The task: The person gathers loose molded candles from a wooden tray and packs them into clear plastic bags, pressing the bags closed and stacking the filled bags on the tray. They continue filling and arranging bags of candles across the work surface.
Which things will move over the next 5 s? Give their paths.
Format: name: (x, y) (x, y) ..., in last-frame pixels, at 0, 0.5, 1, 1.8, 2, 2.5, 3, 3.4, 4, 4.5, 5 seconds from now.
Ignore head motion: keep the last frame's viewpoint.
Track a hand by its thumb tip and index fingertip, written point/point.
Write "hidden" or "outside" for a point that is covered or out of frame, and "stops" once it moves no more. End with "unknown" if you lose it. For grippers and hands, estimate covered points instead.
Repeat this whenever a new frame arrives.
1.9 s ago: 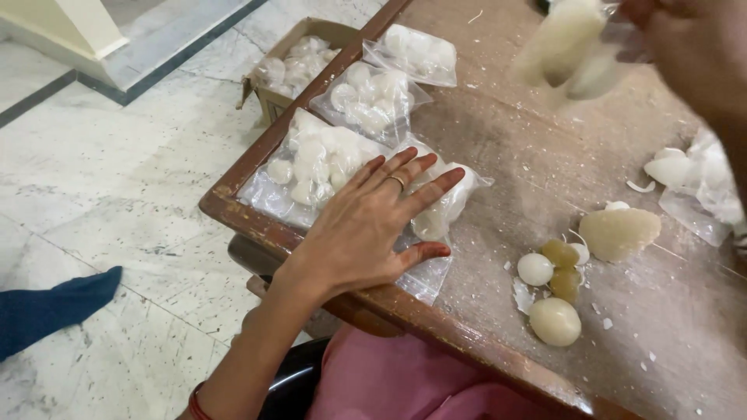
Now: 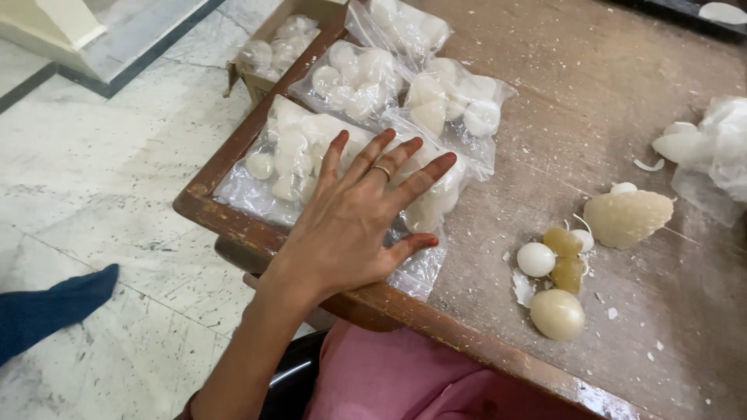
clear bag of white and cream candles: hidden hidden (544, 228) (540, 204) (553, 230) (509, 185) (548, 197) (618, 7) (482, 46) (469, 58) (489, 69)
left hand: (440, 249)/(448, 160) (495, 240)/(478, 95) (491, 170)/(521, 182) (493, 143)/(526, 143) (522, 173)/(526, 182) (505, 136)/(503, 113) (561, 164)/(555, 124) (461, 175)/(440, 123) (457, 182)/(439, 141) (485, 233)/(487, 159) (473, 229)/(480, 156)

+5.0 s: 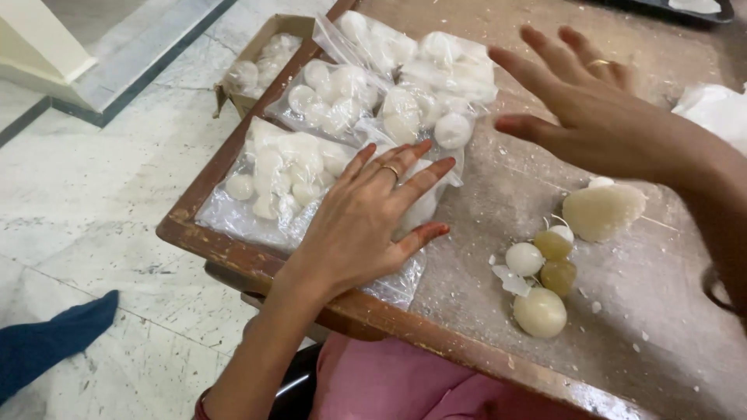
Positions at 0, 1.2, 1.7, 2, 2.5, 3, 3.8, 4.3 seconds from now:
clear bag of large white candles: (714, 117) hidden hidden (608, 327) (516, 257) (500, 268) (435, 215) (291, 137)
left hand: (451, 236)/(451, 163) (449, 213)/(442, 165) (656, 397)/(607, 170) (552, 276)/(578, 276) (471, 245)/(464, 232) (507, 270)/(446, 179) (363, 167)/(401, 182) (239, 173)/(258, 155)

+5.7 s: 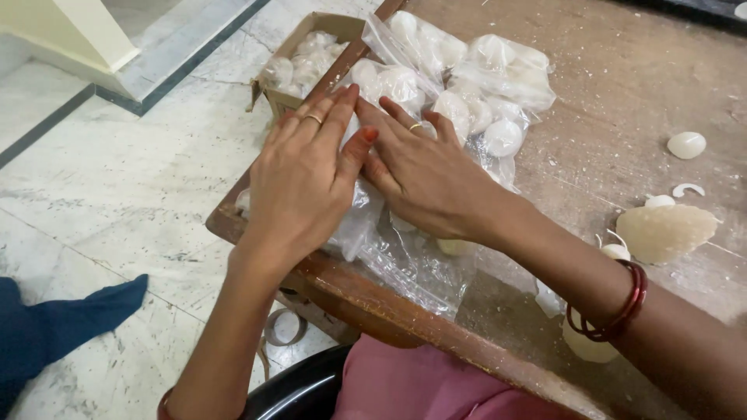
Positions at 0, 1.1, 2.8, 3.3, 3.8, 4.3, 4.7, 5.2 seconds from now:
clear bag of large white candles: (348, 175) (359, 188) stops
clear zip bag of round candles: hidden outside outside outside (640, 286) (576, 289) (563, 289) (543, 276)
cream egg-shaped candle: (587, 342) (605, 342) (685, 415) stops
white egg-shaped candle: hidden (598, 286) outside stops
left hand: (362, 130)/(344, 81) (611, 332)/(571, 226) (739, 383)/(676, 303) (707, 354)/(654, 290) (625, 341)/(624, 289) (519, 335)/(540, 326) (530, 359)/(539, 354) (549, 381)/(557, 376)
right hand: (359, 158)/(361, 104) (667, 298)/(666, 203) unknown

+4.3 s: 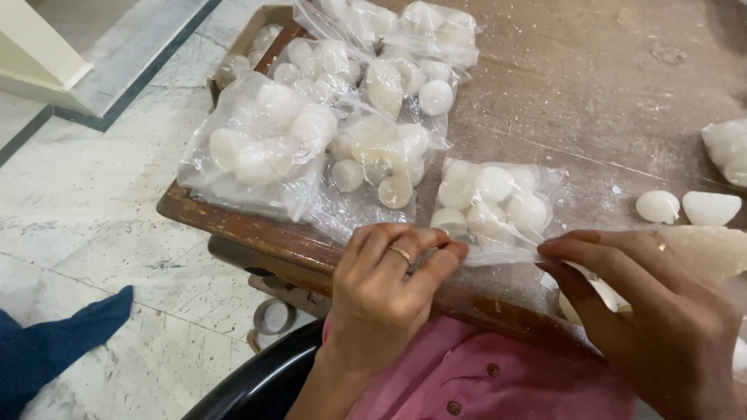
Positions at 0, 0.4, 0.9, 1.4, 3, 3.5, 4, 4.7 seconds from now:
clear zip bag of round candles: (493, 208) (496, 213) (488, 207) (496, 204) outside (365, 117) (371, 135) (388, 141)
left hand: (440, 257)/(455, 244) (452, 277)/(456, 269) (470, 294)/(474, 286) (472, 289)/(478, 279) outside (308, 186)/(324, 174) (384, 90)/(376, 54) (395, 138)/(362, 69)
right hand: (550, 267)/(555, 245) (556, 298)/(563, 284) (502, 288)/(505, 289) (510, 287)/(504, 283) (467, 58)/(455, 11) (457, 134)/(372, 64) (394, 120)/(377, 65) (407, 148)/(388, 78)

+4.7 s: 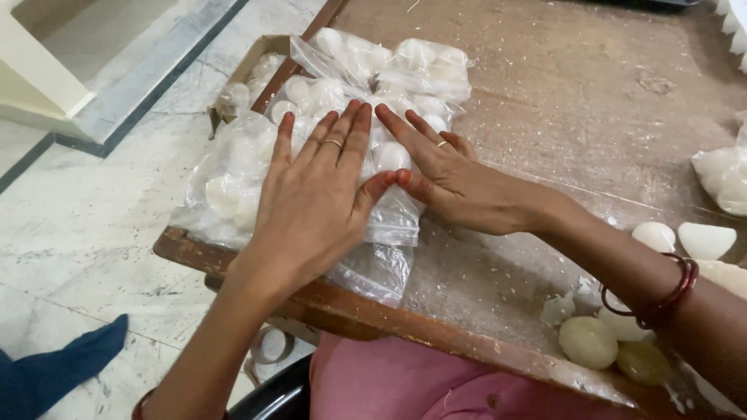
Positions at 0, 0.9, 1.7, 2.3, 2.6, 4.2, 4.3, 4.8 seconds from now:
clear zip bag of round candles: (383, 175) (380, 153) stops
small clear bag of cup-shaped candles: (724, 177) hidden (516, 239) (503, 248) (501, 249) (427, 78) (420, 76) (426, 71)
left hand: (391, 168)/(359, 102) (438, 185)/(415, 130) (456, 268)/(470, 259) (469, 312)/(470, 311) (474, 308)/(470, 308) (423, 132)/(418, 111) (430, 148)/(416, 125) (425, 156)/(410, 108)

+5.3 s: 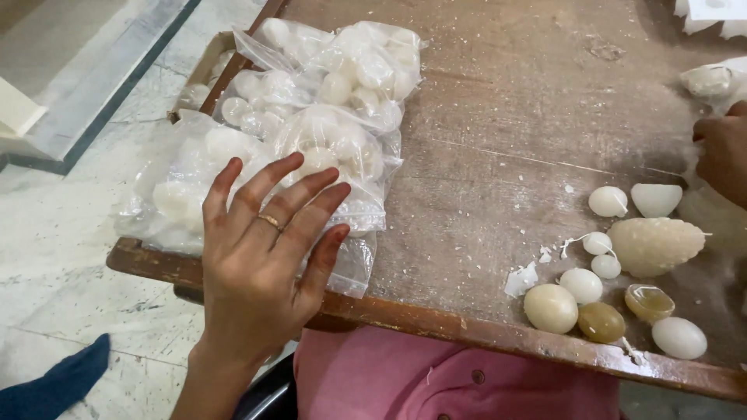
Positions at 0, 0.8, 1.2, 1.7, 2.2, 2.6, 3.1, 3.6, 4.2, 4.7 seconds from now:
clear bag of small white candles: hidden (466, 152) (472, 139) (458, 156) (454, 195) (458, 201) (460, 207) (462, 205) (460, 190) (463, 191)
clear bag of cream egg candles: hidden hidden (535, 128) (539, 136) (549, 120) stops
left hand: (342, 226)/(340, 192) (396, 261)/(402, 211) (488, 233)/(486, 148) (430, 144)/(454, 123) (407, 251)/(450, 215) (392, 247)/(442, 195) (414, 227)/(429, 227) (404, 248)/(423, 190) (422, 235)/(429, 188) (413, 211)/(423, 172)
right hand: (708, 160)/(706, 148) (524, 249)/(490, 175) (537, 188)/(519, 163) (535, 239)/(506, 199) (539, 257)/(521, 189) (529, 249)/(500, 218) (527, 233)/(513, 226) (549, 215)/(540, 216) (554, 227)/(535, 185) (521, 212)/(507, 187)

